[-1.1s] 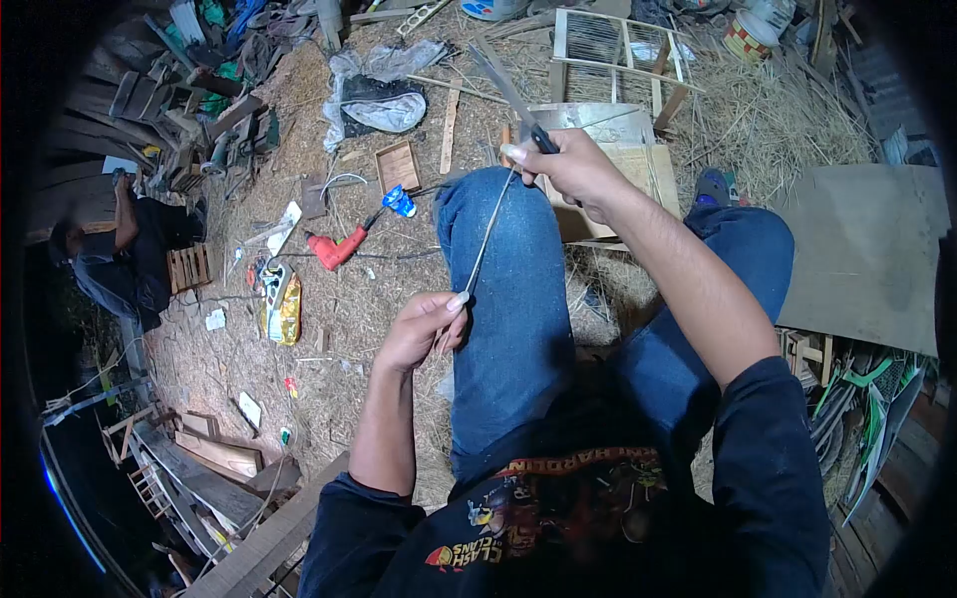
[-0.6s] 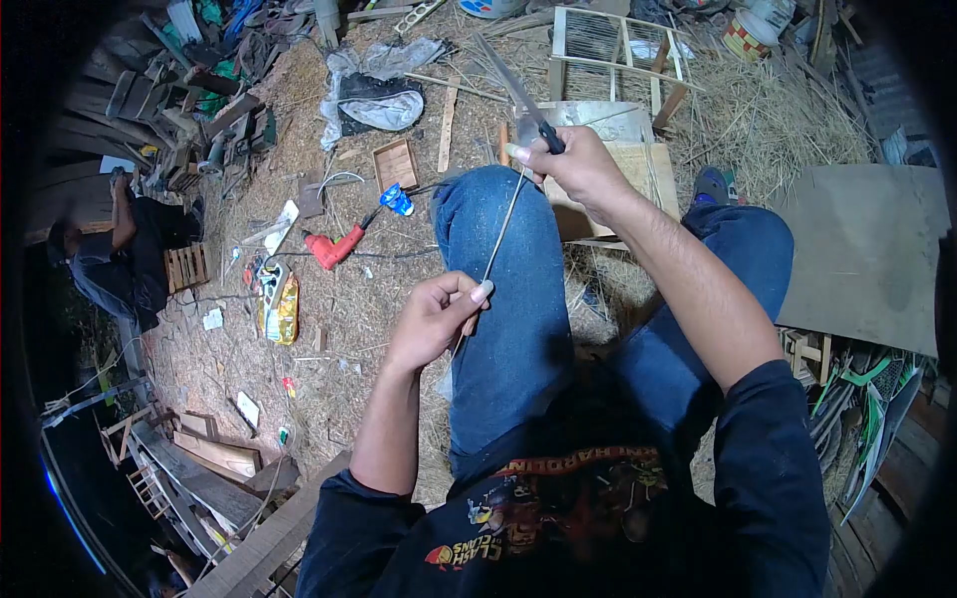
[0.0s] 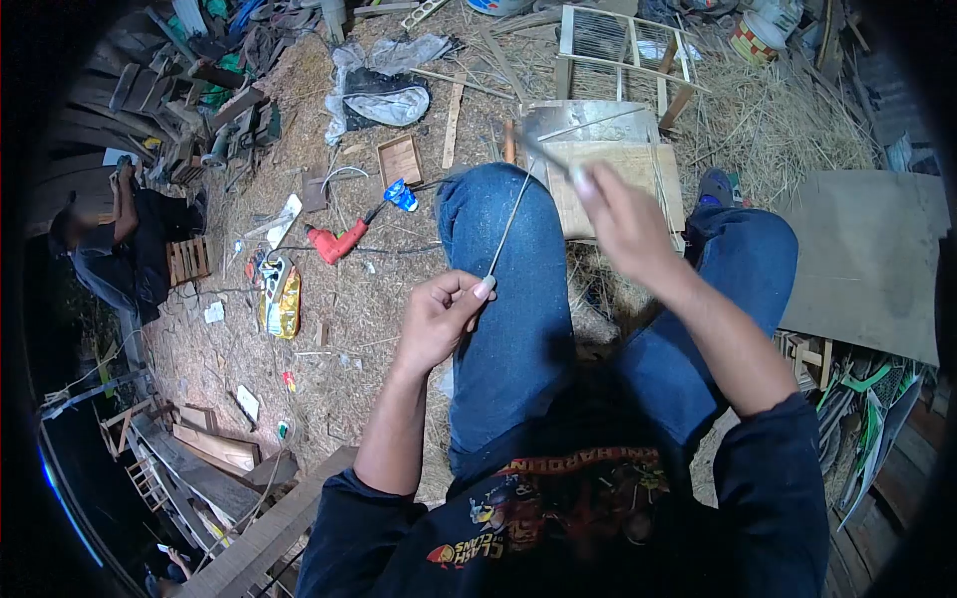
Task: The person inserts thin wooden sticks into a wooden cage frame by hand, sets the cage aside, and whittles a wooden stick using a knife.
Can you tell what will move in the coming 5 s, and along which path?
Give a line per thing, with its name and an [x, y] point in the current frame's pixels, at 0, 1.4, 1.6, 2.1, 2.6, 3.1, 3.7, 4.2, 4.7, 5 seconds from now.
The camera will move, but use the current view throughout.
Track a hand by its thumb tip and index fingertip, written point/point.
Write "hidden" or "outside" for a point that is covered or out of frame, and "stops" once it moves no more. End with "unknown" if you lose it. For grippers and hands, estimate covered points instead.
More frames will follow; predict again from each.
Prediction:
thin wooden stick: [499, 247] [497, 260] [496, 261] [494, 262] [492, 262] [492, 259] [495, 261] [492, 263] [499, 274] [500, 276]
knife with black handle: [562, 166] [526, 257] [531, 245] [526, 254] [536, 222] [514, 273] [522, 258] [521, 246] [520, 272] [524, 264]
right hand: [570, 189]/[582, 182] [553, 250]/[576, 248] [550, 254]/[575, 254] [542, 260]/[568, 255] [549, 240]/[577, 245] [542, 261]/[566, 261] [549, 252]/[573, 253] [540, 254]/[566, 254] [548, 272]/[571, 272] [544, 276]/[571, 273]

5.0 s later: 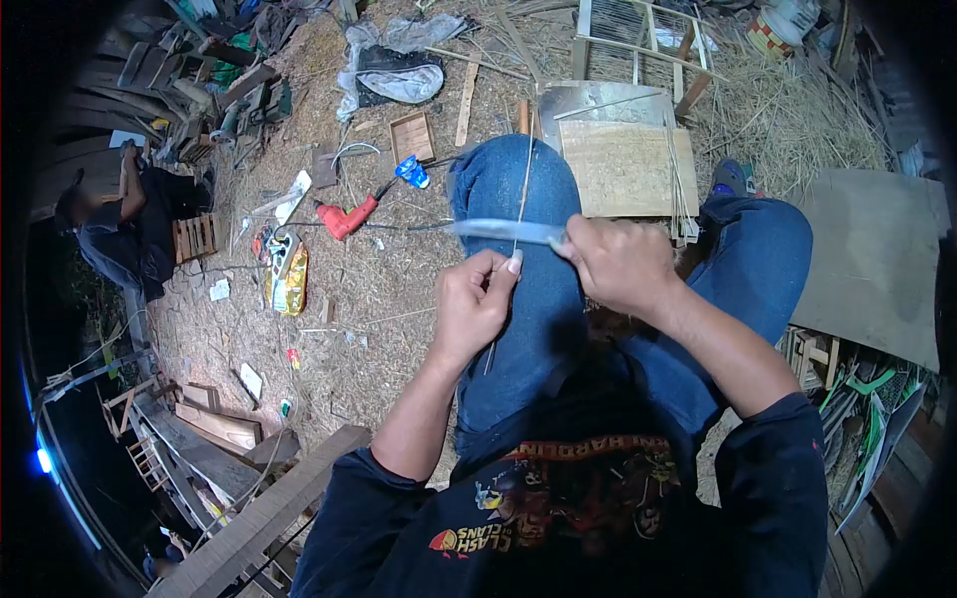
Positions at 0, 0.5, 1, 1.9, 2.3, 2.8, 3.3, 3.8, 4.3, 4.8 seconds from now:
thin wooden stick: [516, 245] [517, 241] [515, 236] [518, 240] [521, 231] stops
knife with black handle: [541, 233] [551, 201] [548, 208] [547, 230] [541, 238] [535, 245] [543, 230] [538, 233] [540, 231] [545, 202]
right hand: [561, 246]/[588, 245] [567, 228]/[595, 228] [574, 218]/[596, 218] [568, 243]/[591, 242] [562, 250]/[585, 244] [560, 249]/[584, 246] [569, 241]/[589, 237] [563, 241]/[586, 239] [562, 239]/[584, 235] [570, 209]/[595, 217]

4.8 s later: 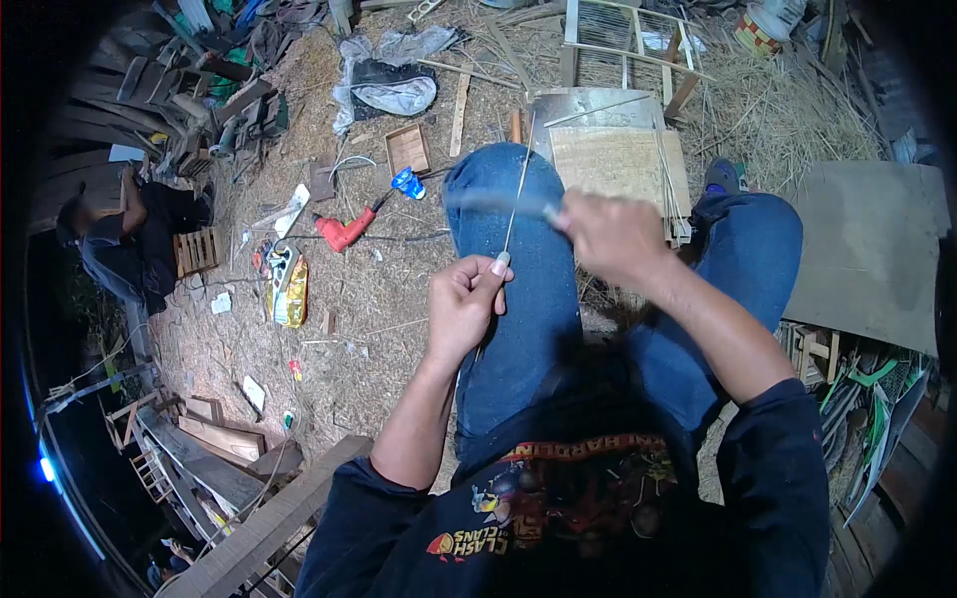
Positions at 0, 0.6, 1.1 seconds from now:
knife with black handle: [534, 208] [533, 204] [575, 152]
right hand: [557, 214]/[583, 220] [560, 205]/[583, 208] [594, 170]/[608, 171]

